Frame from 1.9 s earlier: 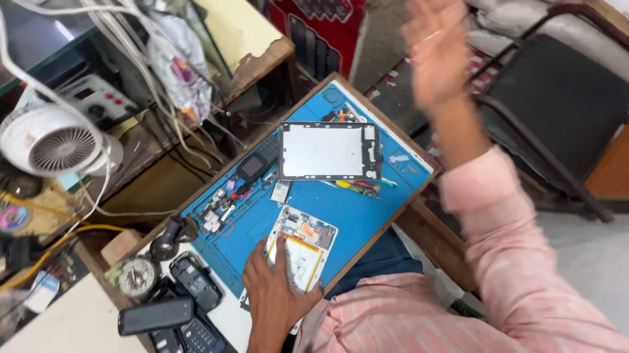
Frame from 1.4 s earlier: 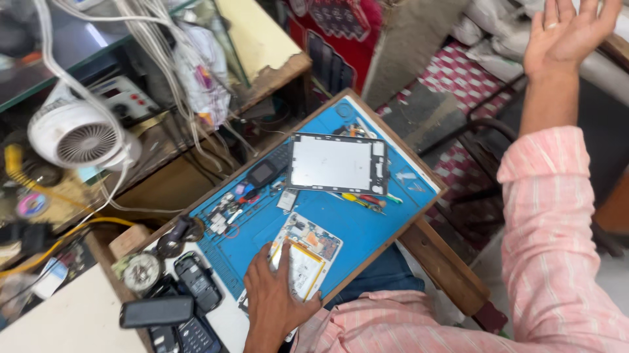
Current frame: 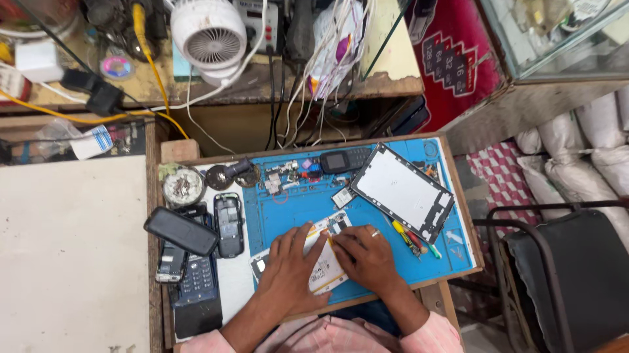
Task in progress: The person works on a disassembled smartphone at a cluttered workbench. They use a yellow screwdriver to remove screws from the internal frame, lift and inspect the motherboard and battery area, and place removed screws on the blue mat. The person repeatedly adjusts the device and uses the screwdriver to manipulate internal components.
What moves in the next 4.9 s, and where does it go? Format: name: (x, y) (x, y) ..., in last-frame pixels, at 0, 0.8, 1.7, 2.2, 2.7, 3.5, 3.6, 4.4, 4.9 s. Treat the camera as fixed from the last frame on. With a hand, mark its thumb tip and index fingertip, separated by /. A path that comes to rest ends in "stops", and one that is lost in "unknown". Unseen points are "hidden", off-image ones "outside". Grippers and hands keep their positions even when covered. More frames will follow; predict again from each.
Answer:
left hand: (327, 294)/(322, 232) (328, 308)/(319, 246) (334, 296)/(321, 230) stops

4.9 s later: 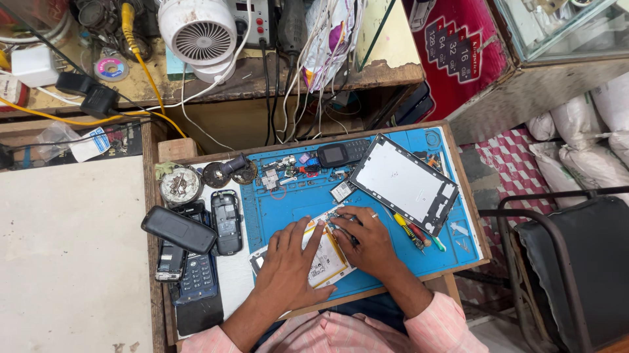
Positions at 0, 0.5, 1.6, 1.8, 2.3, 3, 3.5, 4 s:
opened white tablet with exposed battery and circuit board: (309, 255) (306, 257) (308, 263) (309, 262) (309, 266) (303, 268) (305, 274) (301, 277)
left hand: (331, 290)/(316, 224) (330, 290)/(316, 224) (331, 295)/(316, 230) (332, 297)/(316, 231) (333, 298)/(316, 231) (319, 274)/(307, 236) (326, 296)/(310, 239) (318, 309)/(312, 249)
right hand: (335, 232)/(334, 221) (334, 234)/(331, 221) (343, 237)/(330, 224) (344, 233)/(335, 221) (340, 234)/(336, 217) (334, 241)/(330, 223) (333, 253)/(329, 219) (355, 295)/(328, 231)

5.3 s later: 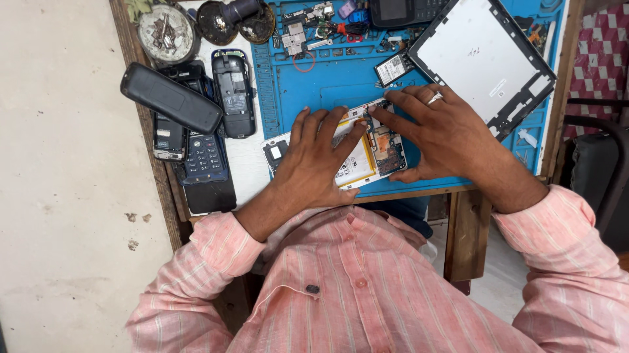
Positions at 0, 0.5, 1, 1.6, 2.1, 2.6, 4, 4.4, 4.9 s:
left hand: (352, 192)/(360, 124) (351, 194)/(360, 124) (354, 196)/(360, 128) (355, 194)/(355, 126) (359, 193)/(357, 125) (361, 195)/(357, 125) (361, 193)/(355, 118) (361, 190)/(355, 114) (360, 190)/(361, 107)
right hand: (397, 181)/(375, 108) (393, 181)/(373, 112) (395, 183)/(394, 108) (396, 183)/(395, 108) (363, 184)/(377, 122) (355, 182)/(369, 123) (361, 158)/(373, 120) (361, 150)/(369, 114) (358, 149)/(374, 114)

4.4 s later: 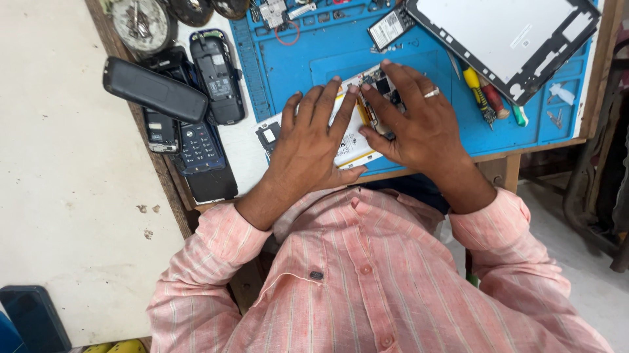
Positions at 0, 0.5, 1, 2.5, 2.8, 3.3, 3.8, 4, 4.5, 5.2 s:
opened white tablet with exposed battery and circuit board: (333, 126) (325, 129) (323, 136) (332, 125) (331, 125) (328, 125) (327, 125) (326, 125) (328, 129) (340, 110)
left hand: (362, 168)/(349, 86) (359, 167)/(352, 77) (354, 174)/(343, 93) (363, 163)/(349, 82) (362, 163)/(348, 81) (361, 164)/(347, 83) (359, 167)/(349, 89) (358, 168)/(348, 90) (358, 168)/(348, 89) (363, 148)/(337, 62)
right hand: (359, 124)/(363, 85) (353, 124)/(367, 84) (354, 121)/(362, 90) (368, 116)/(373, 89) (365, 115)/(366, 85) (363, 112)/(363, 85) (361, 112)/(362, 87) (364, 111)/(363, 88) (374, 105)/(366, 86) (390, 124)/(426, 76)

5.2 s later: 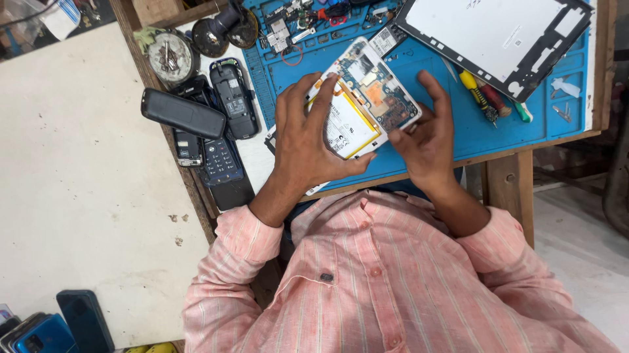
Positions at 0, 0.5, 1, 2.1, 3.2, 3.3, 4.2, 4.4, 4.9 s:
opened white tablet with exposed battery and circuit board: (342, 120) (371, 103) (371, 112) (348, 100) (358, 98) (358, 98) (361, 95) stops
left hand: (368, 154)/(333, 77) (369, 155)/(318, 58) (281, 71)/(388, 48) (287, 100)/(372, 35) (312, 100)/(392, 48) (313, 99)/(395, 49) (323, 107)/(399, 51) (321, 108)/(400, 49) (320, 100)/(392, 40)
right hand: (391, 129)/(423, 81) (430, 96)/(435, 64) (397, 31)/(379, 3) (326, 114)/(339, 87) (330, 109)/(331, 88) (329, 110)/(330, 89) (321, 136)/(335, 97) (322, 141)/(337, 95) (342, 104)/(339, 85)

